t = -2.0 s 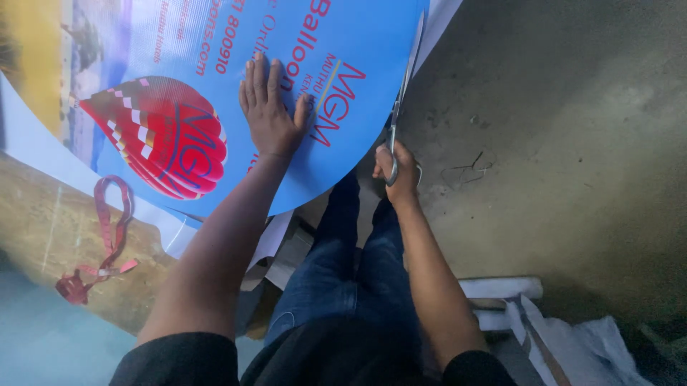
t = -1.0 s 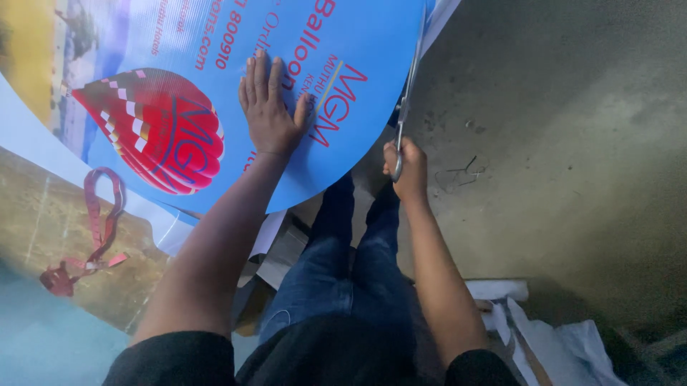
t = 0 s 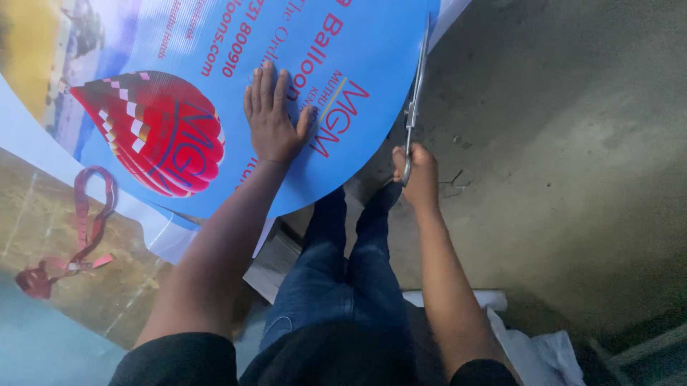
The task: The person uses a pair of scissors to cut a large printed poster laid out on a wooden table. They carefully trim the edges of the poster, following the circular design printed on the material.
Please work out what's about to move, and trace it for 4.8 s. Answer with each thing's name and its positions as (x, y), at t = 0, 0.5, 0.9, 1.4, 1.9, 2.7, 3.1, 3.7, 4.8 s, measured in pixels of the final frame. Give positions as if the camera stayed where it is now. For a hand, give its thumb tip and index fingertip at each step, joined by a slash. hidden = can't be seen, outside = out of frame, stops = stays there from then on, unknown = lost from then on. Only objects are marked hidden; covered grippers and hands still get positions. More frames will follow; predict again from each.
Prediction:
large metal scissors: (413, 109) (420, 97) (417, 98) (421, 100) (419, 100) (431, 75) (434, 70) (438, 48) outside
printed poster with circular design: (140, 19) (134, 3) outside outside outside (173, 16) outside stops
left hand: (311, 105)/(285, 73) (314, 107)/(286, 72) (315, 110)/(288, 74) (314, 111)/(290, 76) (320, 43)/(296, 8) outside outside stops
right hand: (396, 149)/(393, 160) (404, 135)/(403, 148) (398, 135)/(402, 147) (403, 143)/(411, 154) (403, 140)/(413, 153) (417, 116)/(423, 132) (422, 112)/(432, 131) (429, 90)/(435, 107) (438, 30)/(447, 51)

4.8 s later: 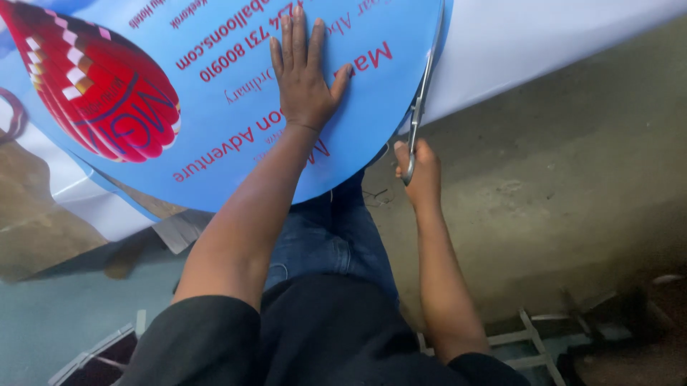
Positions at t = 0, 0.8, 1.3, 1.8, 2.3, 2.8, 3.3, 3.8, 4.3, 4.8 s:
large metal scissors: (418, 109) (429, 84) (438, 64) (445, 50) (451, 20) outside outside outside outside outside
printed poster with circular design: (172, 13) outside outside outside outside outside outside outside outside outside
left hand: (350, 65)/(320, 22) (350, 66)/(321, 22) (352, 67)/(324, 22) (355, 64)/(323, 18) (356, 60)/(324, 18) outside outside outside stops
right hand: (399, 143)/(400, 157) (414, 119)/(414, 133) (423, 105)/(424, 117) (432, 93)/(439, 110) (446, 66)/(451, 83) (454, 33)/(468, 49) (462, 25)/(477, 39) outside/(484, 7) outside outside

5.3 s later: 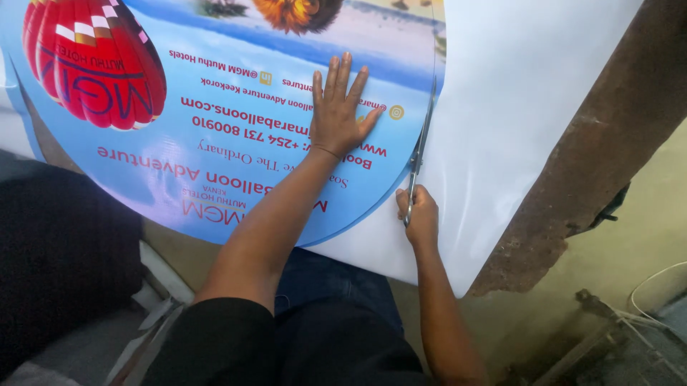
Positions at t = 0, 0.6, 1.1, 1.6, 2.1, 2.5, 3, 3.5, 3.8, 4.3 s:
large metal scissors: (415, 161) (420, 159) (425, 146) (434, 126) (442, 101) (444, 96) (451, 80) (451, 62) (449, 36) (447, 14)
printed poster with circular design: (268, 41) (270, 44) (269, 43) (266, 40) (263, 37) (261, 39) (259, 37) stops
right hand: (400, 189)/(403, 203) (406, 190)/(409, 203) (413, 178)/(419, 195) (424, 161)/(432, 175) (432, 138)/(447, 151) (437, 133)/(445, 146) (445, 121)/(455, 132) (447, 102)/(460, 115) (443, 78)/(461, 93) (442, 55)/(462, 68)

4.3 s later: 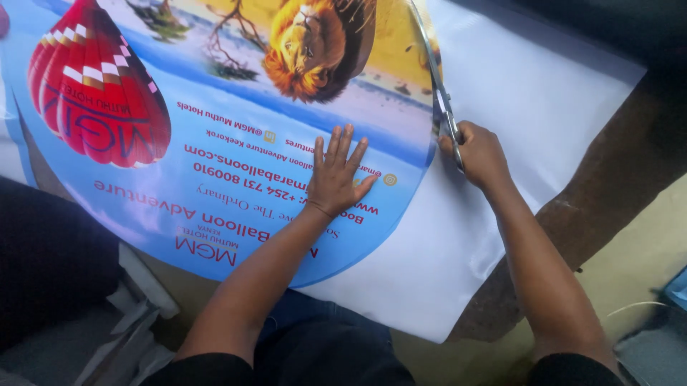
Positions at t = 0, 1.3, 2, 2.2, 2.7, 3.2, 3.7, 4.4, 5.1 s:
large metal scissors: (443, 101) (475, 182) (490, 165) (457, 100) (405, 66) (409, 58) (206, 232) (51, 226) (32, 131)
printed poster with circular design: (264, 96) (267, 96) (257, 80) (246, 74) (236, 50) (217, 58) (271, 46) (215, 99) (170, 96)
left hand: (377, 175)/(368, 138) (376, 177)/(365, 140) (359, 180)/(354, 142) (345, 143)/(343, 105) outside (156, 30)/outside (34, 76)/(24, 70) (33, 81)/(49, 81) (28, 95)/(40, 98)
right hand: (435, 137)/(452, 147) (471, 219)/(492, 195) (466, 200)/(486, 188) (426, 139)/(448, 126) (375, 84)/(412, 85) (369, 85)/(407, 87) (176, 246)/(185, 253) (19, 241)/(37, 251) (7, 156)/(29, 167)

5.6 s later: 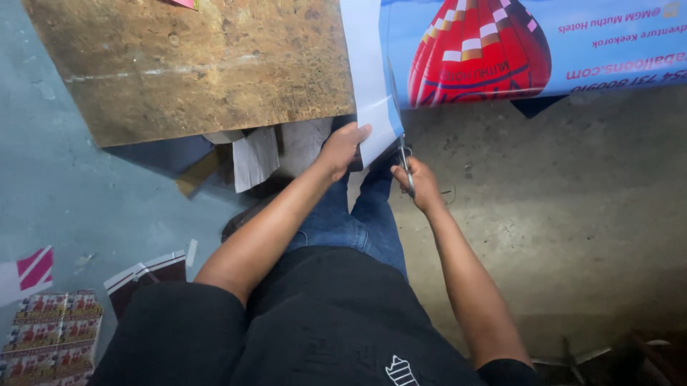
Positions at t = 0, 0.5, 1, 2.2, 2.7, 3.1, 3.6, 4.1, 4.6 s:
large metal scissors: (401, 145) (395, 147) (398, 142) (387, 120) (380, 106) (379, 86) (378, 74) (379, 41) (379, 20)
printed poster with circular design: (569, 21) (565, 21) (566, 22) (564, 10) (566, 7) outside outside outside outside
left hand: (372, 128)/(373, 129) (365, 127)/(365, 130) (362, 125)/(363, 127) (350, 123)/(350, 127) (341, 121)/(339, 128) (331, 117)/(328, 126) (313, 111)/(310, 120) (301, 105)/(297, 113) (281, 95)/(278, 102)
right hand: (390, 167)/(398, 174) (386, 169)/(391, 179) (387, 169)/(394, 179) (374, 156)/(378, 164) (371, 142)/(372, 147) (366, 118)/(374, 130) (361, 107)/(366, 123) (358, 72)/(360, 89) (354, 48)/(355, 65)

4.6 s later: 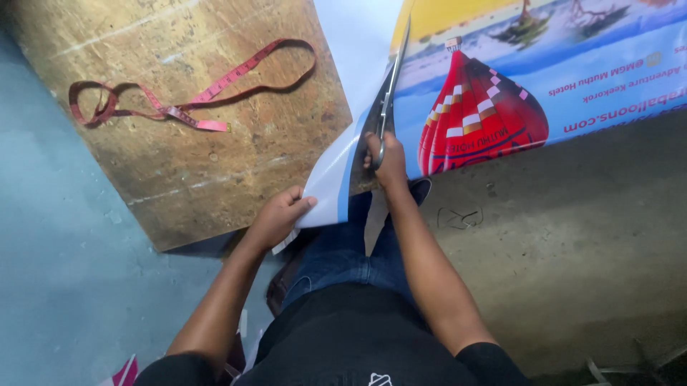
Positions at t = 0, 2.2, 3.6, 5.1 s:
large metal scissors: (385, 107) (389, 49) outside outside
printed poster with circular design: (580, 38) hidden outside outside
right hand: (367, 134)/(369, 145) (369, 71)/(367, 88) outside/(370, 17) outside

